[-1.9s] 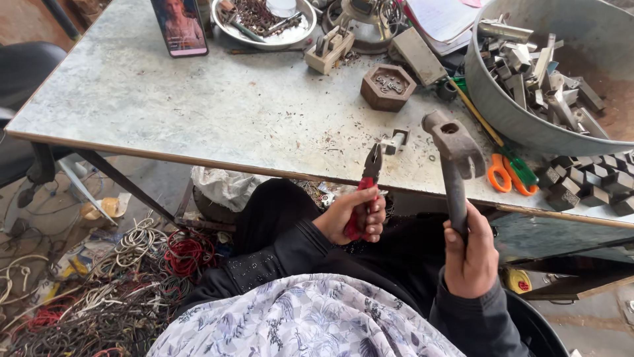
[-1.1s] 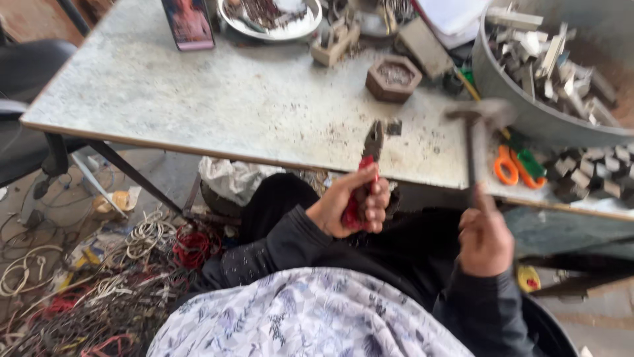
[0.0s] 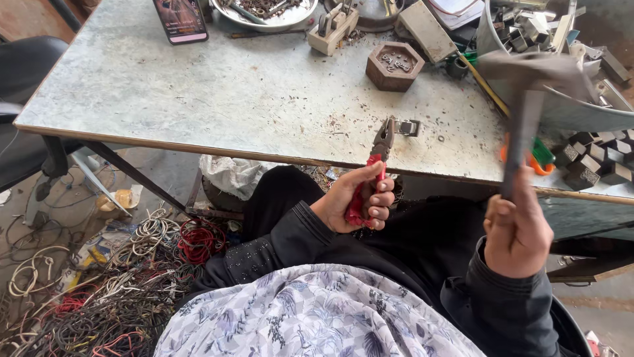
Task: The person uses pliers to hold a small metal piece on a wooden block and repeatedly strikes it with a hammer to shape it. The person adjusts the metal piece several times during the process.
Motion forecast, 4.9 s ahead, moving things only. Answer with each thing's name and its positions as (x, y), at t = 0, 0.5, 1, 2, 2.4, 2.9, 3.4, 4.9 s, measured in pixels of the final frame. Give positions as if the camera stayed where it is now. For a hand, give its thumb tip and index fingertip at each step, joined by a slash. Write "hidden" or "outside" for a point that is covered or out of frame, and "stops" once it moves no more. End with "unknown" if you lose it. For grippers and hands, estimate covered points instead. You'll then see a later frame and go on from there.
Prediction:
red-handled pliers: (373, 167) (378, 173) (381, 175) (382, 178) (383, 178) (384, 179) (384, 179) (359, 170)
claw hammer: (521, 129) (450, 153) (451, 151) (451, 151) (451, 151) (451, 151) (450, 152) (481, 148)
bent silver metal piece: (406, 128) (411, 131) (415, 134) (417, 135) (417, 136) (417, 135) (418, 136) (393, 121)
left hand: (379, 161)/(376, 189) (385, 168)/(381, 195) (388, 174)/(381, 201) (390, 175)/(382, 203) (391, 177)/(383, 204) (391, 177)/(384, 204) (392, 176)/(384, 204) (358, 164)/(361, 189)
right hand: (503, 206)/(510, 177) (453, 200)/(459, 172) (454, 199)/(458, 172) (453, 198)/(459, 170) (454, 198)/(459, 170) (453, 197)/(459, 170) (453, 197)/(458, 169) (470, 210)/(474, 181)

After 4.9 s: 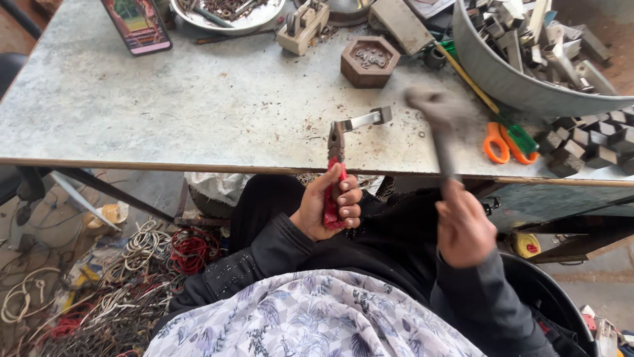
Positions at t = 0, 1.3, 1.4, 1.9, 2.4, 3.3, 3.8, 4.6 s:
red-handled pliers: (336, 171) (332, 101) (326, 74) (303, 72) (302, 73) (318, 66) (317, 61) (309, 64)
claw hammer: (443, 147) (441, 104) (437, 104) (440, 51) (399, 42) (431, 92) (431, 92) (439, 54)
bent silver metal piece: (366, 119) (375, 14) (376, 5) (353, 48) (350, 43) (373, 20) (362, 33) (357, 37)
left hand: (335, 165)/(339, 190) (344, 118)/(332, 124) (328, 86)/(316, 88) (292, 74)/(283, 69) (293, 73)/(286, 69) (330, 79)/(324, 93) (326, 68)/(324, 89) (318, 69)/(312, 90)
right hand: (447, 204)/(448, 175) (454, 152)/(461, 124) (451, 148)/(459, 120) (469, 129)/(464, 104) (437, 107)/(434, 78) (379, 87)/(381, 51) (390, 97)/(397, 66) (454, 113)/(464, 81)

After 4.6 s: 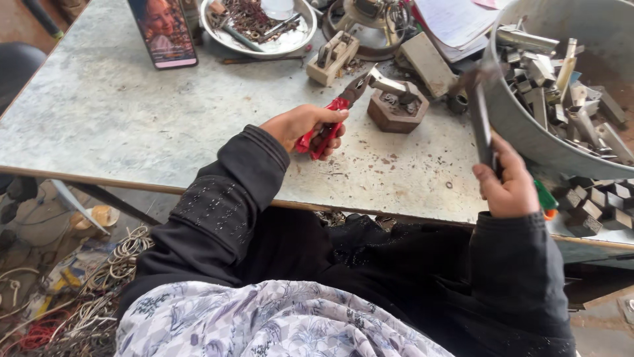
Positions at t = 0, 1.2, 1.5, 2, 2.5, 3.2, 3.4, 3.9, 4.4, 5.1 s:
red-handled pliers: (337, 107) (339, 118) (338, 119) (341, 123) (346, 142) (372, 139) (371, 141) (367, 144) (368, 142) (364, 148)
claw hammer: (480, 124) (478, 130) (469, 110) (461, 152) (473, 165) stops
bent silver metal piece: (390, 86) (393, 95) (392, 96) (410, 99) (421, 145) (428, 133) (423, 138) (418, 147) (416, 139) (412, 152)
left hand: (346, 114)/(337, 133) (344, 125)/(336, 144) (348, 126)/(338, 144) (351, 135)/(340, 149) (350, 158)/(335, 169) (375, 160)/(365, 160) (373, 162)/(369, 149) (369, 160)/(366, 145) (370, 158)/(364, 146) (363, 158)/(360, 146)
right hand: (479, 169)/(493, 138) (473, 141)/(492, 109) (465, 152)/(481, 113) (470, 176)/(481, 152) (416, 166)/(440, 125) (422, 157)/(424, 156) (424, 161)/(418, 163) (421, 166)/(416, 162) (407, 150)/(427, 149) (400, 179)/(412, 179)

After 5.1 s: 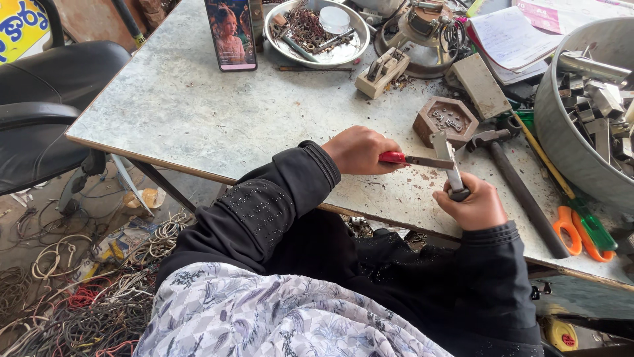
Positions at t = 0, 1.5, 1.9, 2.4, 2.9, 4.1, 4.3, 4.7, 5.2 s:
red-handled pliers: (401, 159) (397, 162) (393, 175) (397, 189) (404, 182) (392, 115) (389, 98) (387, 104) (387, 108)
claw hammer: (516, 185) (516, 185) (516, 185) (516, 185) (516, 185) (503, 168) (502, 160) (603, 122) (592, 94)
bent silver metal piece: (451, 168) (432, 184) (425, 202) (427, 221) (437, 213) (435, 117) (428, 95) (426, 104) (426, 108)
left hand: (399, 168)/(397, 157) (394, 159)/(397, 145) (395, 170)/(383, 158) (406, 183)/(387, 171) (409, 181)/(402, 170) (384, 108)/(379, 106) (377, 85)/(377, 86) (373, 89)/(374, 91) (375, 91)/(375, 94)
right hand: (435, 194)/(448, 196) (408, 208)/(430, 211) (401, 234)/(411, 233) (409, 257)/(414, 260) (435, 247)/(428, 251) (500, 196)/(522, 172) (511, 192)/(522, 168) (568, 184)/(599, 155) (538, 164)/(556, 126)

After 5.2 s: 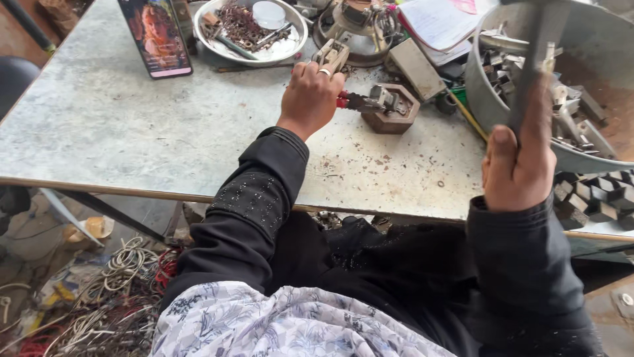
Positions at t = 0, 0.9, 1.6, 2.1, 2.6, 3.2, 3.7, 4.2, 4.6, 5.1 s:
claw hammer: (530, 74) (478, 109) (468, 139) stops
bent silver metal piece: (384, 98) (380, 107) (376, 86) stops
left hand: (333, 85)/(333, 88) (335, 92)/(331, 93) (335, 102)/(327, 98) (336, 107)/(329, 101) stops
right hand: (490, 143)/(502, 107) (466, 153)/(487, 117) (453, 170)/(471, 136) stops

